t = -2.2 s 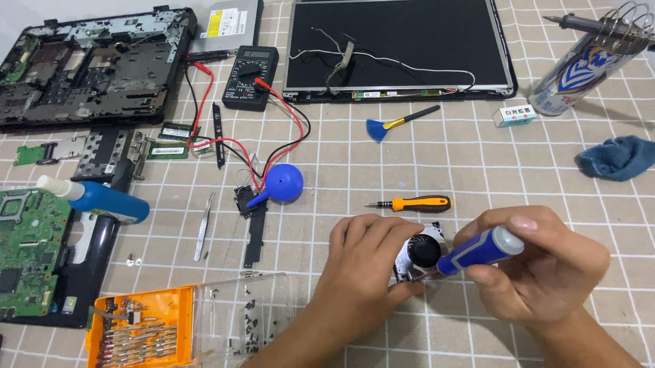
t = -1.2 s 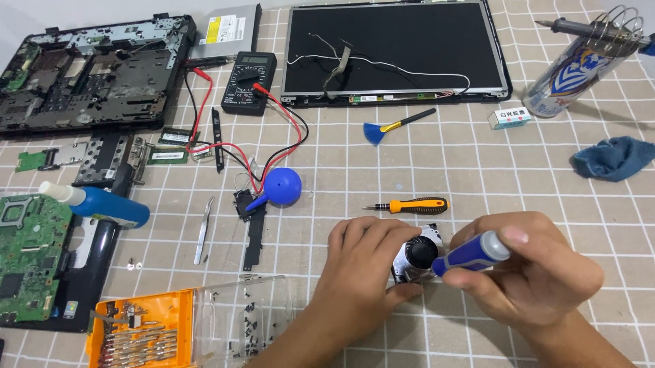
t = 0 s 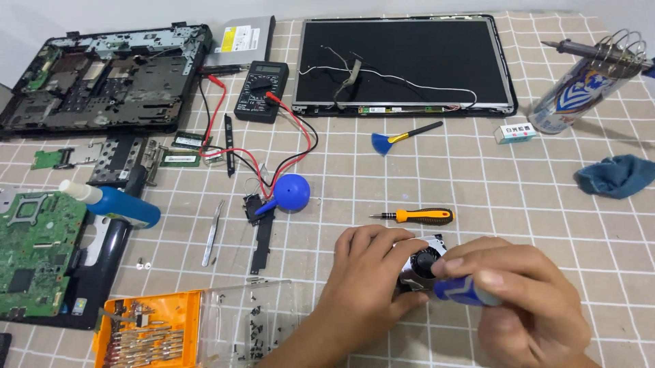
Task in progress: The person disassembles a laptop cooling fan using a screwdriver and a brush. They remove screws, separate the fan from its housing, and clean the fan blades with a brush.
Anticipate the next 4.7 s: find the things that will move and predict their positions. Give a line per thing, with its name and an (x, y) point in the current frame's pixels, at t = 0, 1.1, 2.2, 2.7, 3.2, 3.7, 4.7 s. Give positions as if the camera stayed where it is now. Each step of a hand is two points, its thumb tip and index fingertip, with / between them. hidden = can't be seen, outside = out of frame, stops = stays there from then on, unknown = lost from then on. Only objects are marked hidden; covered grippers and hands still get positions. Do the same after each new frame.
blue and grey screwdriver: (458, 289) (459, 271) (466, 283) (475, 265) (470, 258) (498, 243) (505, 201)
left hand: (426, 301)/(425, 246) (421, 289)/(425, 241) (415, 290)/(426, 243) (417, 291)/(429, 245) (414, 286)/(425, 239) (415, 286)/(426, 239) (418, 289)/(428, 237)
right hand: (503, 309)/(482, 274) (474, 286)/(479, 258) (451, 294)/(492, 261) (474, 281)/(519, 234) (480, 275)/(513, 229) (500, 255)/(543, 215) (478, 207)/(472, 163)

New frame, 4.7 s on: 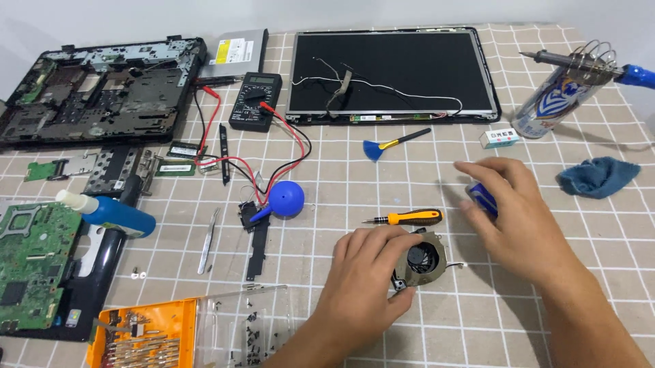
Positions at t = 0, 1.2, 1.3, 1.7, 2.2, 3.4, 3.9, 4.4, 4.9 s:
blue and grey screwdriver: (484, 200) (512, 209) (512, 209) (512, 209) (512, 209) (512, 209) (512, 209) (484, 175) (507, 236)
black laptop cooling fan: (420, 258) (414, 252) (411, 251) (405, 237) (403, 237) (378, 228) (361, 239) (357, 234) (349, 232)
metal fan cover plate: (422, 260) (420, 250) (421, 248) (435, 233) (433, 233) (429, 226) (411, 256) (411, 258) (397, 253)
left hand: (410, 290)/(418, 239) (415, 284)/(399, 214) (416, 281)/(398, 213) (420, 268)/(381, 204) (415, 266)/(381, 204) (399, 249)/(383, 219) (387, 238)/(374, 226) (386, 245)/(360, 217) (375, 239)/(346, 215)
right hand: (465, 210)/(458, 168) (422, 285)/(407, 223) (421, 284)/(408, 221) (428, 267)/(421, 208) (429, 270)/(424, 211) (422, 259)/(434, 188) (452, 223)/(471, 155) (483, 197)/(495, 160) (515, 241)/(593, 232)

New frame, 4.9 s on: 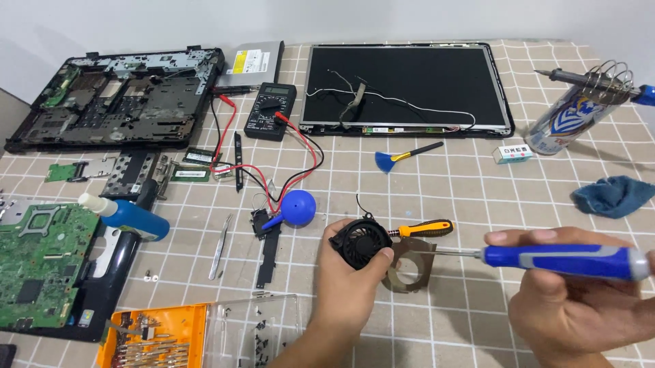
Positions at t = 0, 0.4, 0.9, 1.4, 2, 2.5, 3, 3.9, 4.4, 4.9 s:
blue and grey screwdriver: (532, 259) (513, 262) (506, 259) (509, 260) (504, 269) (477, 275) (460, 279) (478, 269) stops
metal fan cover plate: (409, 266) (412, 269) (412, 270) (412, 270) (412, 271) (406, 264) (395, 235) (400, 251) stops
right hand: (532, 260)/(614, 254) (500, 267)/(594, 268) (487, 266)/(580, 265) (486, 261)/(590, 265) (484, 268)/(574, 282) (497, 286)/(485, 255) (479, 316)/(472, 270) (523, 326)/(500, 263) (499, 315)/(497, 264) (494, 318)/(487, 264)

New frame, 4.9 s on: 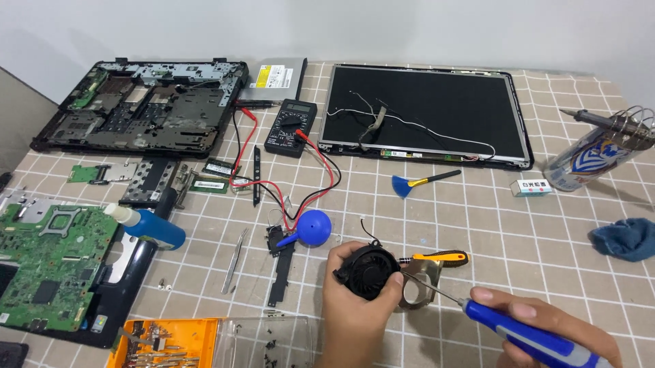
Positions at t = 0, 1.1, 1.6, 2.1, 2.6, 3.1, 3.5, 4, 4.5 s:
black laptop cooling fan: (367, 272) (377, 275) (380, 277) (384, 278) (384, 276) (381, 274) (375, 272) (375, 272) (380, 275)
metal fan cover plate: (419, 284) (425, 291) (429, 292) (433, 294) (430, 296) (427, 294) (423, 288) (423, 286) (435, 263)
left hand: (398, 277)/(368, 251) (405, 282)/(380, 255) (407, 284)/(385, 259) (411, 286)/(391, 261) (408, 286)/(388, 261) (407, 284)/(384, 258) (402, 280)/(379, 256) (401, 276)/(381, 256) (406, 279)/(384, 259)
right hand: (510, 363)/(505, 306) (518, 349)/(532, 315) (524, 367)/(520, 298) outside/(515, 304) (495, 363)/(548, 323) (564, 324)/(521, 297) (547, 344)/(534, 301) (496, 320)/(638, 346) (481, 316)/(551, 320)

